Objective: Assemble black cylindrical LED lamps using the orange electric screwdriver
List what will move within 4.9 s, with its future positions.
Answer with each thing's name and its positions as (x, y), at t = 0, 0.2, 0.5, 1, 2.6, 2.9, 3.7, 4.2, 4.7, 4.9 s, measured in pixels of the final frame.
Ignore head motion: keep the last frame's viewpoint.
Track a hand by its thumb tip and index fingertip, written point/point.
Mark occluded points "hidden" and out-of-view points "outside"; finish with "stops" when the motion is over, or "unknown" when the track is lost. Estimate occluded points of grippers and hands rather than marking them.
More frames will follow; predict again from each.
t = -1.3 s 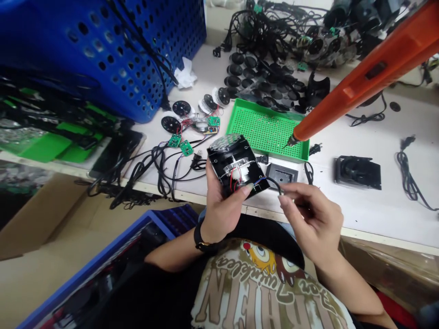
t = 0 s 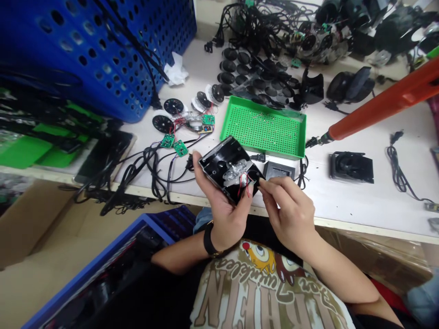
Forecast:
black lamp body with lens, wiring and cord: (230, 170) (232, 166) (236, 167) (235, 170) (267, 182) (267, 183) (266, 184) (246, 168) (249, 168) (254, 169)
black half-shell cover with bracket: (351, 167) (351, 167) (351, 167) (351, 167) (351, 167) (351, 167) (351, 167) (351, 167) (358, 160) (350, 165)
left hand: (257, 185)/(196, 151) (255, 179)/(206, 144) (257, 181)/(211, 143) (260, 185)/(201, 148) (266, 187)/(250, 152) (269, 190)/(249, 153) (266, 200)/(247, 156) (232, 155)/(242, 149) (232, 152)/(244, 148) (238, 152)/(251, 150)
right hand: (265, 190)/(256, 184) (268, 193)/(253, 183) (270, 194)/(256, 189) (270, 192)/(264, 190) (276, 183)/(266, 162) (276, 187)/(268, 161) (280, 192)/(269, 158) (342, 179)/(342, 161) (362, 178)/(354, 170) (365, 176)/(366, 162)

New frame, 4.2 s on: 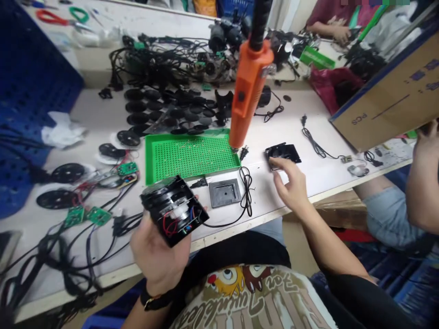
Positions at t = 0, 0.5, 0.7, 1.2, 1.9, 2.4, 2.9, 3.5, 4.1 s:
black lamp body with lens, wiring and cord: (174, 210) (178, 208) (183, 207) (191, 211) (208, 208) (197, 218) (196, 219) (197, 218) (186, 220)
black half-shell cover with bracket: (283, 154) (283, 150) (278, 157) (276, 167) (268, 177) (221, 203) (212, 207) (214, 208) (197, 203)
left hand: (145, 208)/(164, 192) (144, 205)/(163, 191) (150, 202)/(173, 190) (161, 208)/(183, 198) (181, 210)/(182, 186) (194, 232)/(175, 193) (184, 233)/(174, 195) (186, 230)/(181, 197) (199, 211)/(184, 192)
right hand: (274, 173)/(267, 159) (292, 162)/(285, 159) (290, 162)/(288, 150) (286, 165)/(282, 159) (264, 199)/(271, 163) (221, 232)/(225, 182) (222, 231)/(223, 185) (224, 234)/(219, 187) (203, 244)/(203, 184)

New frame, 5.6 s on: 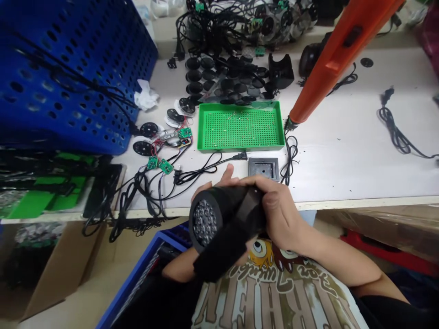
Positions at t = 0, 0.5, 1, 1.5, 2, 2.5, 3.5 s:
black lamp body with lens, wiring and cord: (218, 212) (239, 190) (249, 207) (265, 191) (262, 203) (270, 189) (344, 155)
black half-shell cover with bracket: (237, 227) (258, 208) (268, 227) (273, 172) (271, 192) (271, 174) (351, 130)
right hand: (270, 198)/(233, 187) (289, 175)/(251, 169) (265, 237)/(248, 184) (306, 174)/(287, 137) (271, 217)/(264, 176) (267, 163)/(265, 145) (345, 173)/(346, 131)

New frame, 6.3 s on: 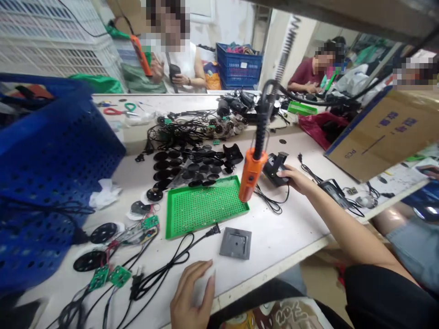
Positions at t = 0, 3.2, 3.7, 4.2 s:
black lamp body with lens, wiring and cord: (276, 175) hidden hidden (250, 162)
black half-shell cover with bracket: (275, 164) hidden hidden (248, 156)
left hand: (209, 275)/(211, 266) outside unknown

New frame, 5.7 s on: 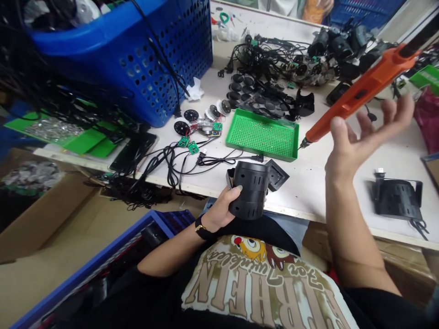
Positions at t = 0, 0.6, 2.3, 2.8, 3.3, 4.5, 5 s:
black cylindrical lamp with bracket: (250, 190) (239, 185) (244, 177) (246, 178) (245, 175) (257, 187) (259, 187)
orange electric screwdriver: (360, 93) (363, 110) hidden (333, 182) (325, 180) (323, 169) (327, 171)
left hand: (241, 186)/(258, 185) (228, 179)/(247, 180) (236, 173)/(248, 176) (240, 174)/(247, 170) (240, 170)/(249, 169) (259, 184)/(255, 168) (261, 184)/(261, 172)
right hand: (330, 124)/(389, 94) (354, 123)/(343, 95) unknown

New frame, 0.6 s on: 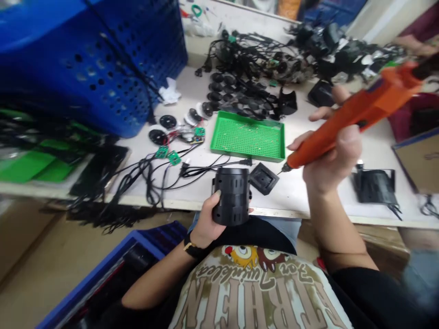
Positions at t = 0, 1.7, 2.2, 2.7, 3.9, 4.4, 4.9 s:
black cylindrical lamp with bracket: (231, 196) (235, 187) (237, 187) (236, 185) (250, 196) (253, 197) (244, 199)
orange electric screwdriver: (353, 116) hidden (327, 198) (317, 200) (317, 188) (323, 187) (346, 185)
left hand: (219, 191)/(238, 189) (226, 185)/(240, 184) (231, 185)/(237, 178) (230, 181)/(240, 177) (252, 193)/(246, 176) (255, 194)/(253, 179) (242, 195)/(245, 186)

